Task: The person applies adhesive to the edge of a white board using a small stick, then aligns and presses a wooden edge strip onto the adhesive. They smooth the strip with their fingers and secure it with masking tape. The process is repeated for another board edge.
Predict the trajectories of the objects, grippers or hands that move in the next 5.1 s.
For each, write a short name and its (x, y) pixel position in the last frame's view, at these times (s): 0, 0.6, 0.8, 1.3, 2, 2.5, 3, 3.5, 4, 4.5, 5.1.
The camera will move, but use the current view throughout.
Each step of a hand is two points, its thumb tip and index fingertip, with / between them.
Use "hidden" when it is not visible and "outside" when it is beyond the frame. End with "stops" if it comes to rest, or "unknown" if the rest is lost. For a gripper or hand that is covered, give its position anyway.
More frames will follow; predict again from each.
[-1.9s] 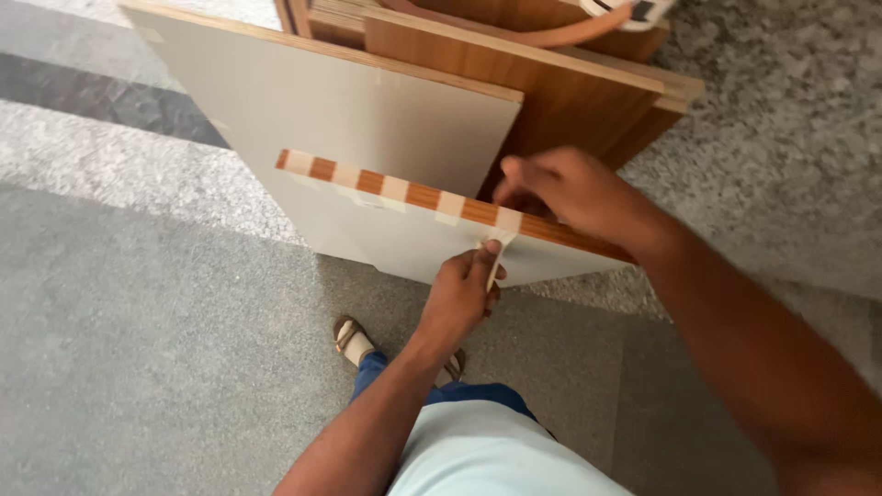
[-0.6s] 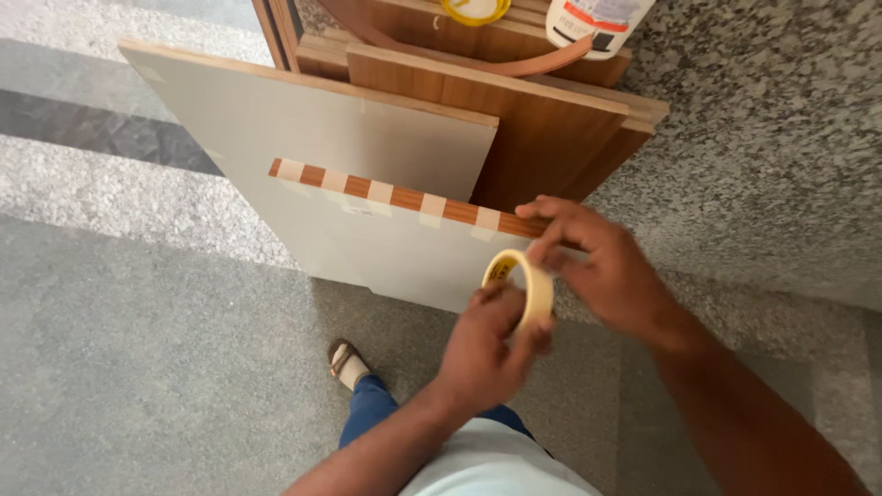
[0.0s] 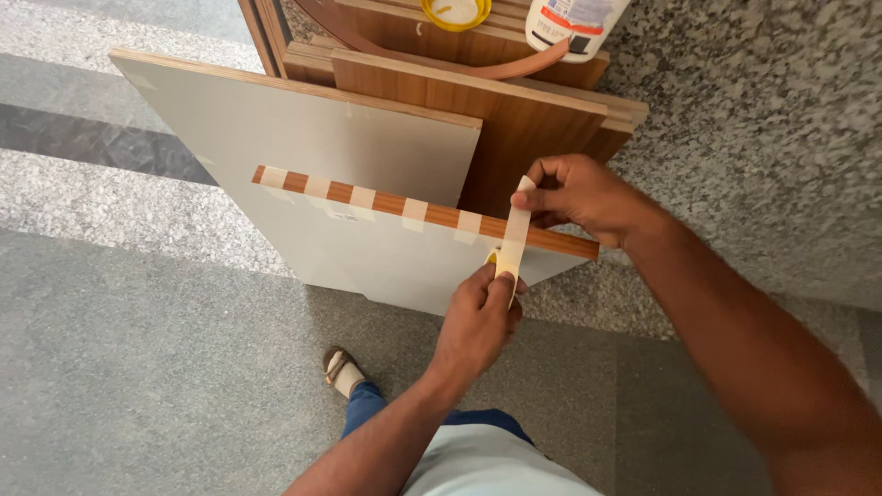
white laminated plywood board: (400, 258) (401, 257) (400, 250) (396, 252) (401, 255) (399, 259) (397, 253) (397, 251) (398, 246) (405, 254) (419, 274)
roll of masking tape: (504, 273) (501, 283) (501, 280) (496, 279) (502, 354) (542, 307) (525, 282) (524, 290) (519, 294) (526, 325) (576, 307)
left hand: (504, 272)/(521, 294) (502, 259)/(516, 289) (500, 257)/(513, 287) (486, 261)/(508, 287) (512, 314)/(522, 338) (572, 336)/(568, 335) (535, 283)/(548, 307) (531, 267)/(537, 302) (519, 266)/(533, 299) (549, 353)/(545, 344) (601, 303)/(606, 337)
right hand: (513, 198)/(524, 197) (492, 217)/(475, 222) (522, 224)/(510, 224) (492, 255)/(524, 230) (492, 253)/(522, 225) (562, 276)/(567, 273) (543, 204)/(553, 203) (516, 231)/(497, 238) (523, 266)/(538, 243) (542, 275)/(550, 230) (609, 212)/(612, 222)

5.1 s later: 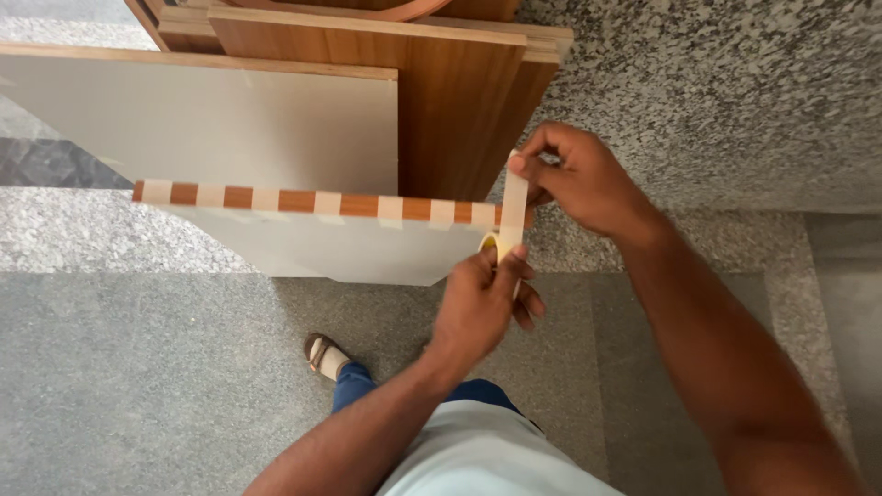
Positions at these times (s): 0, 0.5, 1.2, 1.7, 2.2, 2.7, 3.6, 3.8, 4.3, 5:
roll of masking tape: (500, 256) (516, 269) (509, 269) (506, 269) (510, 275) (502, 270) (499, 277) (495, 272) (448, 242) (309, 18)
left hand: (520, 249)/(531, 279) (543, 278)/(555, 299) (523, 274)/(540, 291) (519, 273)/(535, 292) (513, 248)/(528, 281) (505, 241)/(518, 279) (489, 247)/(515, 272) (482, 251)/(505, 277) (436, 267)/(437, 233) (304, 56)/(307, 6)
right hand: (516, 160)/(523, 170) (544, 181)/(550, 187) (525, 174)/(532, 176) (521, 175)/(528, 177) (506, 198)/(476, 206) (516, 239)/(510, 209) (497, 238)/(495, 219) (494, 238)/(496, 221) (485, 241)/(486, 223) (478, 240)/(484, 228)

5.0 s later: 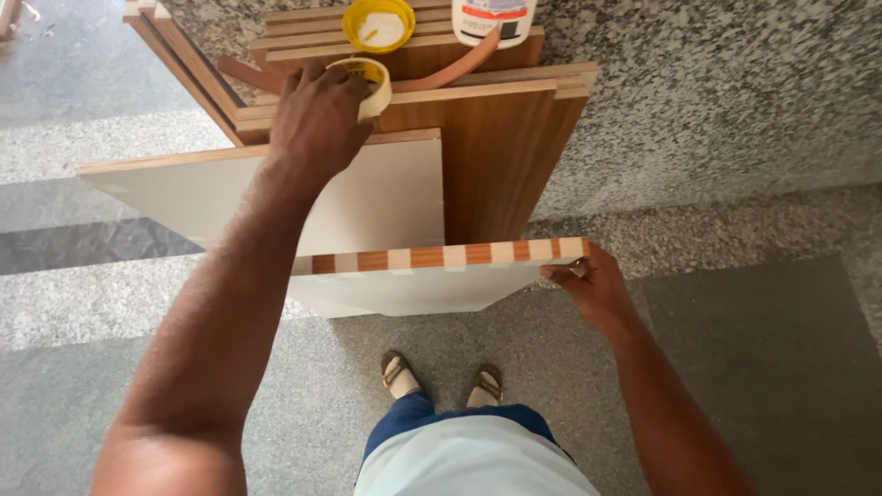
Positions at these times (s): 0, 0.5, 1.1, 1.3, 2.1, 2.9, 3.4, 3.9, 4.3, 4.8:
white laminated plywood board: (407, 282) (400, 277) (410, 288) (415, 285) (296, 310) (246, 318) (224, 347) (322, 366) (468, 298) (448, 249)
left hand: (368, 125)/(367, 82) (369, 124)/(364, 68) (387, 120)/(368, 42) (462, 170)/(439, 138) (451, 290)/(411, 255) (324, 323)/(321, 315) (277, 334)/(270, 331) (173, 401)/(167, 385) (291, 397)/(286, 378) (440, 216)/(414, 194)
right hand: (543, 268)/(547, 256) (535, 258)/(544, 248) (537, 269)/(545, 257) (536, 267)/(541, 251) (424, 293)/(429, 267) (357, 314)/(357, 292) (368, 320)/(371, 305) (444, 349)/(468, 334) (405, 305)/(405, 304) (388, 345)/(384, 321)

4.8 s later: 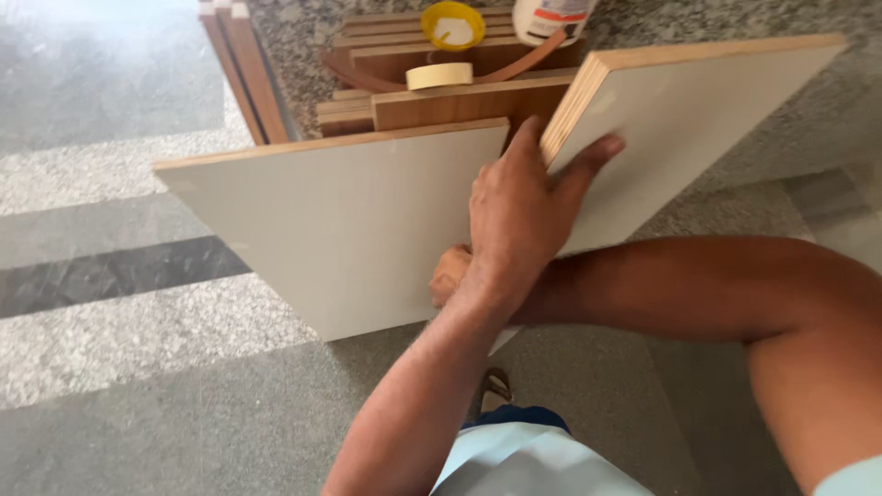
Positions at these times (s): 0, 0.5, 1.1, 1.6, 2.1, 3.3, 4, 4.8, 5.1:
white laminated plywood board: (620, 179) (553, 237) (430, 245) (433, 235) (420, 230) (420, 247) (411, 253) (425, 250) (417, 248)
left hand: (624, 148)/(556, 148) (516, 241)/(485, 235) (337, 230)/(325, 225) (347, 211)/(338, 211) (332, 200)/(295, 184) (639, 268)/(601, 184) (569, 243)/(536, 167) (299, 235)/(282, 229) (306, 234)/(291, 232)
right hand: (486, 312)/(480, 290) (822, 253)/(742, 215) (642, 148)/(592, 133) (617, 150)/(569, 148) (598, 144)/(552, 135) (580, 155)/(546, 142) (566, 157)/(547, 145) (575, 162)/(556, 153) (585, 134)/(557, 165)

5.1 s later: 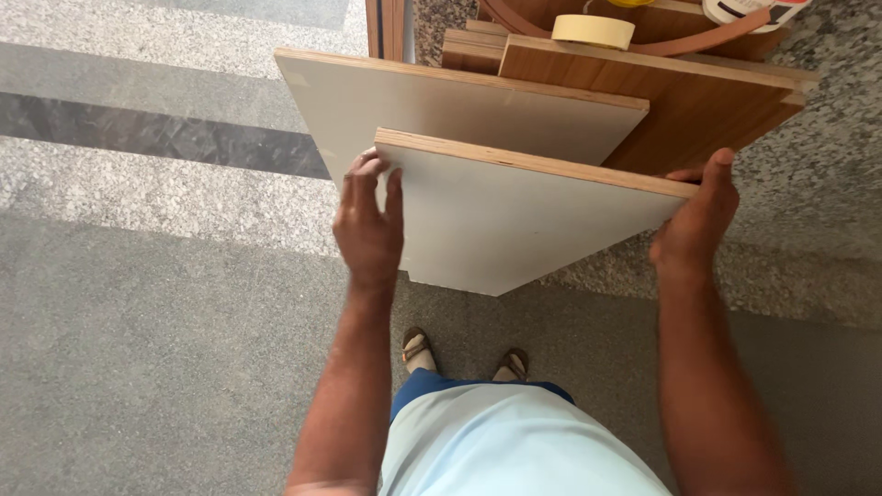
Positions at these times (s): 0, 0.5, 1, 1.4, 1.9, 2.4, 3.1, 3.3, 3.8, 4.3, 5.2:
left hand: (395, 167)/(382, 161) (393, 164)/(384, 164) (355, 192)/(347, 188) (430, 194)/(417, 170) (447, 211)/(419, 169) (453, 194)/(420, 156) (457, 175)/(448, 163) (466, 186)/(435, 152) (457, 180)/(436, 149) (445, 157)/(436, 153) (453, 167)/(444, 160)
right hand: (741, 151)/(687, 177) (732, 155)/(686, 184) (730, 146)/(688, 177) (724, 151)/(682, 185) (720, 156)/(682, 194) (721, 150)/(683, 177) (710, 147)/(685, 183) (712, 144)/(688, 176) (707, 145)/(685, 182) (704, 148)/(683, 181) (704, 154)/(690, 184)

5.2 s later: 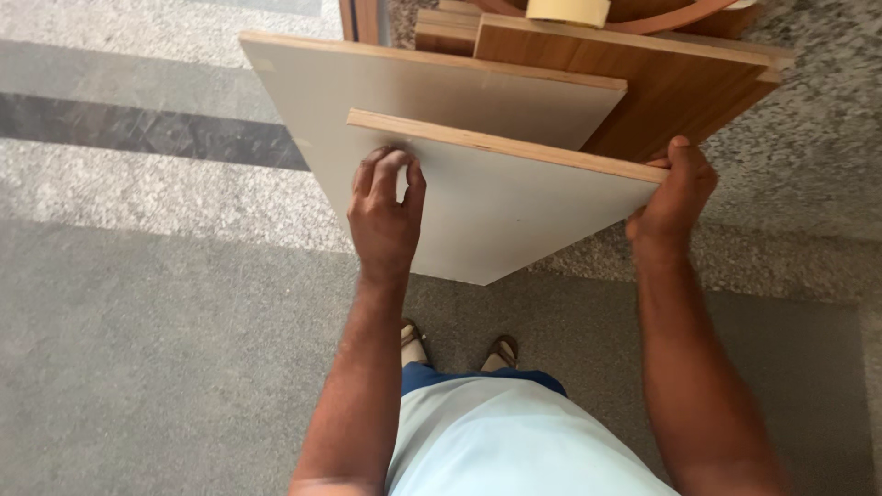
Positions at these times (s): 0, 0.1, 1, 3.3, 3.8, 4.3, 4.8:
white laminated plywood board: (475, 201) (477, 201) (485, 202) (523, 194) (512, 198) stops
left hand: (416, 160)/(406, 154) (410, 157)/(397, 147) (423, 205)/(414, 202) unknown
right hand: (681, 137)/(667, 169) (680, 137)/(666, 171) (678, 126)/(660, 162) (603, 173)/(612, 160) (606, 168)/(615, 156) (614, 165)/(618, 154) (619, 159)/(625, 144)

